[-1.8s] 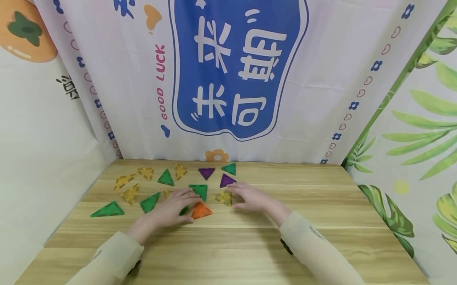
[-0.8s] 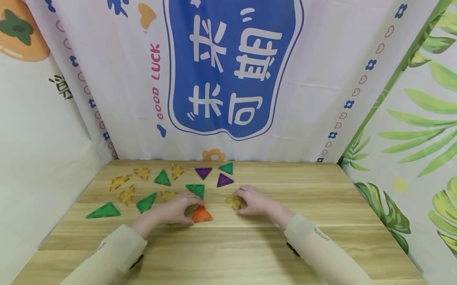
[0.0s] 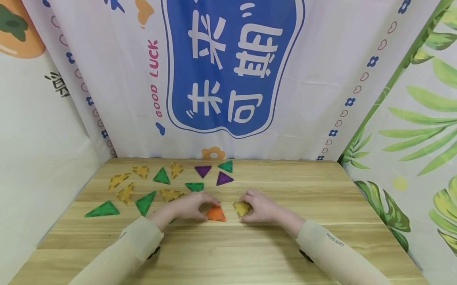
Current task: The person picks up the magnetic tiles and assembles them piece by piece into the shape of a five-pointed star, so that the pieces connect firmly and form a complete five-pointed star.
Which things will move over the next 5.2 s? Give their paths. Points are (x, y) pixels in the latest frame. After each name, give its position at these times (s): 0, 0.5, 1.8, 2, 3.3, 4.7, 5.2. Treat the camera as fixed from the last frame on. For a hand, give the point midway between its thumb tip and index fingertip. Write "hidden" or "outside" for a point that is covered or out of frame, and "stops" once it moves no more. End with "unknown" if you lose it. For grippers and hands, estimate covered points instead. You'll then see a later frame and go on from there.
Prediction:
small yellow triangle tile: (241, 208) (235, 209) (230, 211) stops
purple triangle tile: (224, 178) (224, 178) (224, 180) (231, 183) (244, 192) (241, 216) (242, 215)
right hand: (233, 211) (226, 212) (222, 186) (229, 188) (236, 194) (236, 219) (236, 216)

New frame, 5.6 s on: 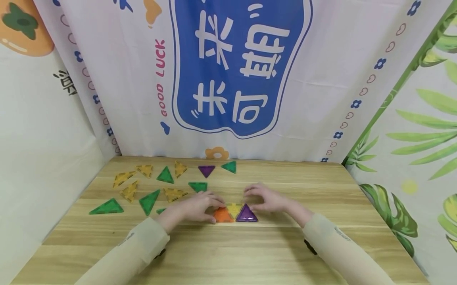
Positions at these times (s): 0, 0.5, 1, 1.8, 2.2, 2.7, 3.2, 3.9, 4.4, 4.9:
teal triangle tile: (230, 166) (230, 166) (230, 167) (241, 177) (246, 182) (246, 183) (249, 184) (255, 189) (249, 210) (247, 223)
right hand: (240, 202) (231, 177) (227, 179) (242, 189) (244, 185) (241, 182) (244, 185) (252, 193) (245, 215) (243, 226)

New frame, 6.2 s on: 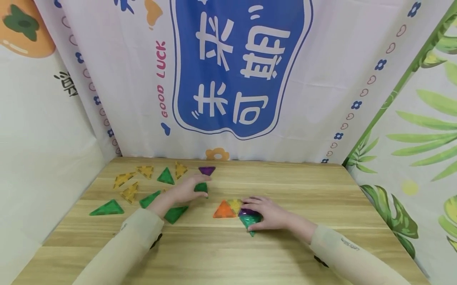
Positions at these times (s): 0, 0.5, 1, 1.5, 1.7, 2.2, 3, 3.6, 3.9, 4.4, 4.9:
orange triangle tile: (224, 211) (234, 203) stops
small yellow triangle tile: (235, 205) (245, 200) stops
purple triangle tile: (248, 211) (257, 204) stops
teal triangle tile: (249, 222) (258, 216) stops
purple triangle tile: (207, 170) (207, 172) (208, 171) (209, 175) (210, 176) (210, 177) (220, 186) (231, 214) (237, 216) stops
left hand: (204, 187) (200, 174) (202, 173) (202, 175) (203, 176) (205, 178) (215, 191) (226, 217) (231, 221) (233, 219) (216, 200)
right hand: (238, 217) (246, 211) stops

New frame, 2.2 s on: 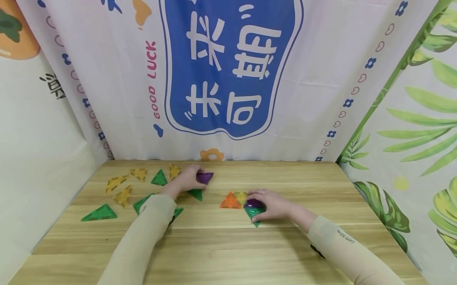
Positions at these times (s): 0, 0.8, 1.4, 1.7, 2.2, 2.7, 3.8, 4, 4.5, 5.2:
orange triangle tile: (231, 202) (231, 202) (231, 202) (231, 202) (231, 202) (231, 202) (255, 200) (260, 200) stops
small yellow triangle tile: (241, 197) (241, 197) (241, 197) (241, 197) (241, 197) (241, 197) (265, 197) (269, 195) stops
purple triangle tile: (253, 203) (253, 203) (253, 203) (253, 203) (253, 203) (253, 203) (278, 203) (282, 202) stops
teal triangle tile: (253, 214) (253, 214) (253, 214) (253, 214) (253, 214) (253, 214) (280, 214) (284, 212) (289, 212) (289, 212)
purple triangle tile: (205, 178) (215, 187) (226, 215) (233, 217) (233, 214) (231, 215) (256, 213) (261, 211) stops
green right-triangle tile: (178, 211) (178, 211) (178, 211) (178, 211) (178, 211) (178, 211) (178, 211) (171, 219) stops
left hand: (200, 179) (210, 192) (221, 218) (227, 222) (228, 220) (211, 202) (166, 208) (166, 214) stops

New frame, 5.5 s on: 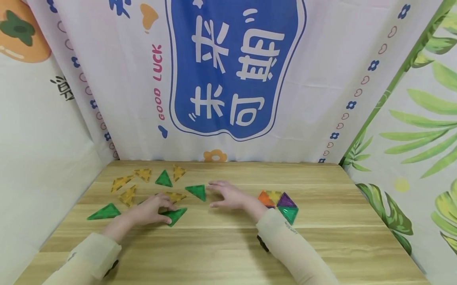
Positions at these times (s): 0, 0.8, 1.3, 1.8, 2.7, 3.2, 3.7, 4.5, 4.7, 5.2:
green right-triangle tile: (198, 191) (204, 192) (222, 190) (228, 191) (234, 192) (234, 192) (234, 192) (234, 192) stops
green right-triangle tile: (175, 215) (175, 215) (175, 214) (179, 217) (194, 210) (192, 210) (201, 207) (208, 203) (212, 200) (220, 196)
left hand: (169, 215) (169, 215) (169, 215) (172, 216) (187, 207) (181, 209) (190, 203) (198, 202) (202, 198) (211, 193)
right hand: (202, 195) (208, 199) (224, 198) (227, 190) (230, 194) (229, 194) unknown

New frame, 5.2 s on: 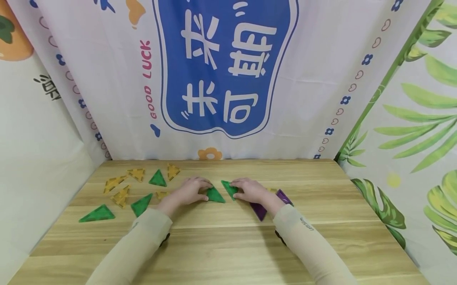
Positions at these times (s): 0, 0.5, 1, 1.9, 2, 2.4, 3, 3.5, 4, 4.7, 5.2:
green right-triangle tile: (214, 195) (222, 190) (224, 187) stops
yellow right-triangle tile: (172, 171) (172, 171) (172, 171) (178, 172) (181, 174) (189, 179) (202, 190) (212, 199) (212, 205) (217, 207) (222, 209)
yellow right-triangle tile: (161, 196) (161, 196) (161, 196) (161, 196) (161, 196) (161, 196) (161, 196) (161, 196) (161, 196) (166, 200) (177, 202)
left hand: (205, 193) (213, 187) (190, 179) (172, 184) (174, 186) (181, 193) (193, 207) (201, 217) (179, 202) (160, 198) (173, 202)
right hand: (225, 190) (225, 188) (226, 185) (227, 183) (227, 183) (226, 182) (227, 184) (220, 187) (207, 207) (215, 215) (220, 215)

